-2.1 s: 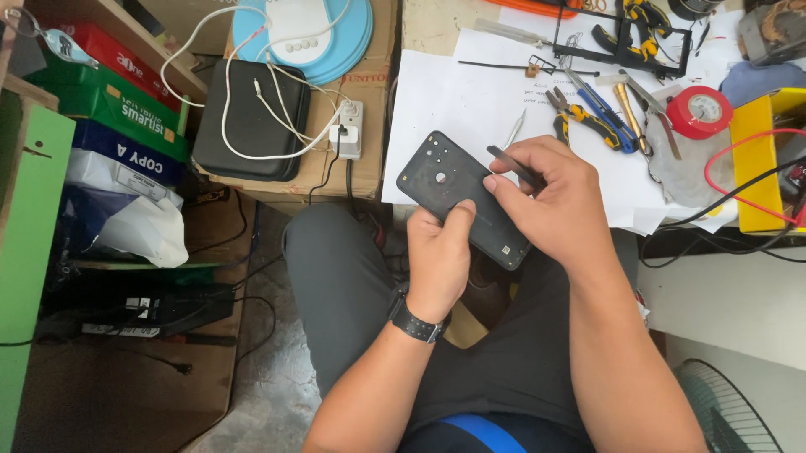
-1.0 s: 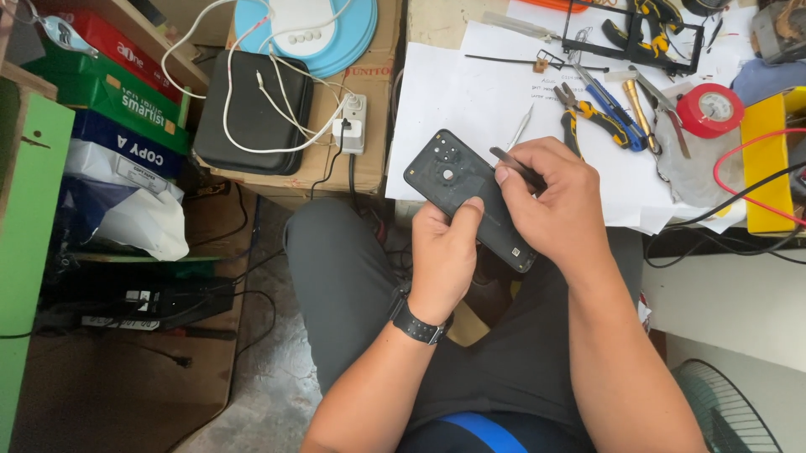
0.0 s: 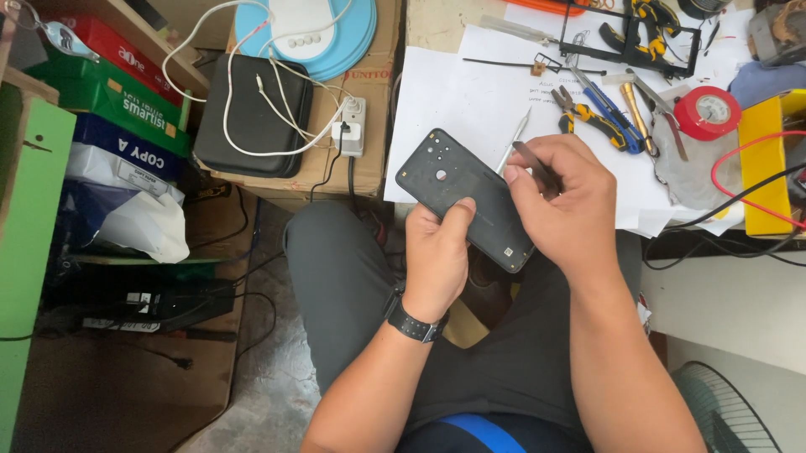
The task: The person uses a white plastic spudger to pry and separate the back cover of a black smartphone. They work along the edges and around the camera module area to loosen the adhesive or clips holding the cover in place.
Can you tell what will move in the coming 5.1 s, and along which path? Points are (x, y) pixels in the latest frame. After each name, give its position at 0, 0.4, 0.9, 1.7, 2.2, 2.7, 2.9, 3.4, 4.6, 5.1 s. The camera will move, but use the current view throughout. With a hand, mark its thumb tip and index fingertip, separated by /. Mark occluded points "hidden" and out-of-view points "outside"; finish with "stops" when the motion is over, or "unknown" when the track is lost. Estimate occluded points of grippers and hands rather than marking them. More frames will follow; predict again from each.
black smartphone: (466, 200) (468, 201) (469, 202) (470, 201) (469, 201) (470, 199) (470, 199) (472, 201) (479, 200) (484, 159)
flat metal pry tool: (536, 167) (523, 172) (516, 173) (516, 172) (515, 173) (503, 174) (503, 172) (507, 172) (516, 170) (530, 126)
left hand: (466, 200)/(468, 187) (467, 210)/(473, 197) (469, 210)/(478, 201) (468, 209)/(477, 195) (468, 208)/(476, 195) (471, 201)/(481, 190) (471, 204)/(478, 192) (471, 203)/(476, 190) (497, 205)/(492, 178) (486, 186)/(498, 122)
right hand: (516, 166)/(512, 163) (503, 176)/(500, 171) (501, 171)/(499, 174) (505, 167)/(499, 172) (504, 168)/(501, 174) (500, 169)/(501, 172) (500, 167)/(502, 170) (499, 169)/(500, 176) (504, 169)/(503, 176) (515, 125)/(513, 134)

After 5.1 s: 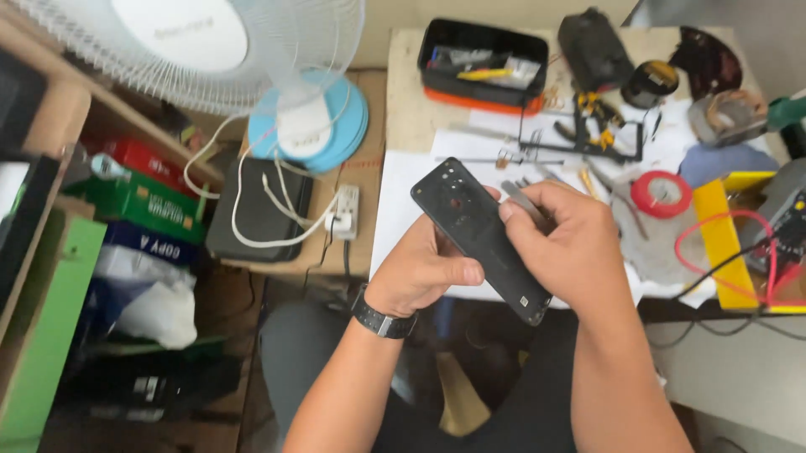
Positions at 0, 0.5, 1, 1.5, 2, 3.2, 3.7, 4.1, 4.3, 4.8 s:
black smartphone: (482, 242) (486, 216) (478, 212) (470, 192) (473, 190) (477, 186) (473, 187) stops
flat metal pry tool: (528, 206) (519, 174) (507, 174) (572, 123) (533, 164) (522, 163) (512, 163) stops
left hand: (485, 276)/(495, 207) (492, 254)/(489, 176) (485, 235)/(475, 175) (474, 218)/(464, 159) (484, 222)/(464, 159) (489, 221)/(465, 161) (487, 219)/(463, 158) (493, 229)/(455, 159) stops
right hand: (513, 205)/(511, 213) (506, 177)/(502, 184) (495, 177)/(490, 192) (555, 133)/(539, 122) (512, 170)/(515, 161) (506, 167)/(509, 161) (496, 168)/(499, 163) (495, 170)/(499, 157) stops

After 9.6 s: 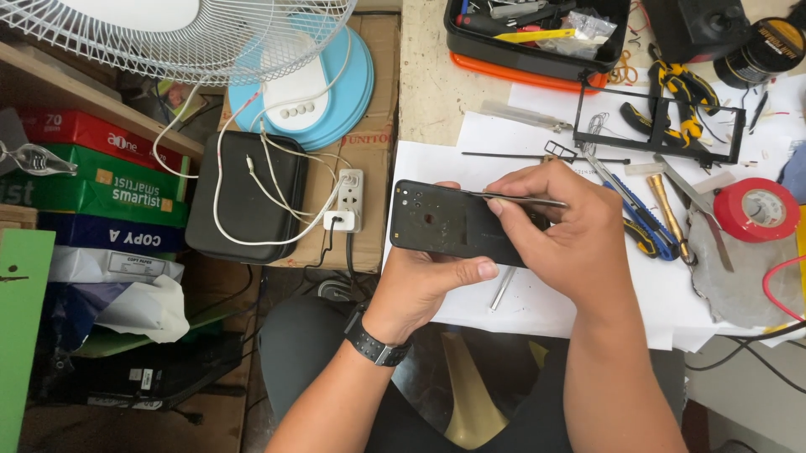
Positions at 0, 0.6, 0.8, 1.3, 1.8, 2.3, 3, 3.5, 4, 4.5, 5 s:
flat metal pry tool: (519, 199) (515, 205) (511, 202) (504, 216) (510, 219) (506, 218) (512, 216) (506, 216) (511, 215) (522, 212) (513, 213)
right hand: (498, 201)/(508, 196) (496, 203)/(504, 203) (495, 203)/(498, 194) (486, 205)/(497, 211) (487, 209)/(502, 215) (486, 210)/(494, 216) (494, 207)/(503, 211) (488, 210)/(493, 214) (494, 209)/(499, 217) (497, 203)/(510, 209) (496, 204)/(508, 208)

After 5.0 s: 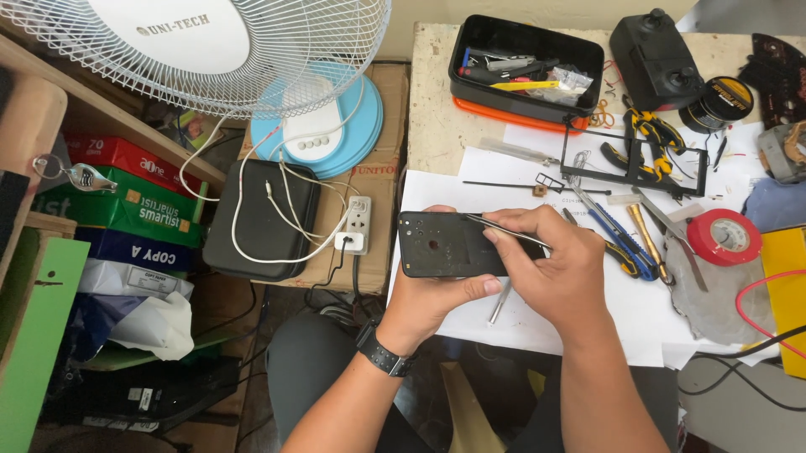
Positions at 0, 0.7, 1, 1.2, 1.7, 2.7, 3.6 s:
flat metal pry tool: (509, 232) (504, 236) (500, 238) (507, 237) (511, 238) (531, 230) (520, 234)
right hand: (494, 224)/(504, 227) (489, 227)/(499, 231) (487, 232)/(491, 237) (493, 234)/(495, 237) (500, 232)/(497, 238) (510, 225)/(525, 229) (507, 230)/(514, 232)

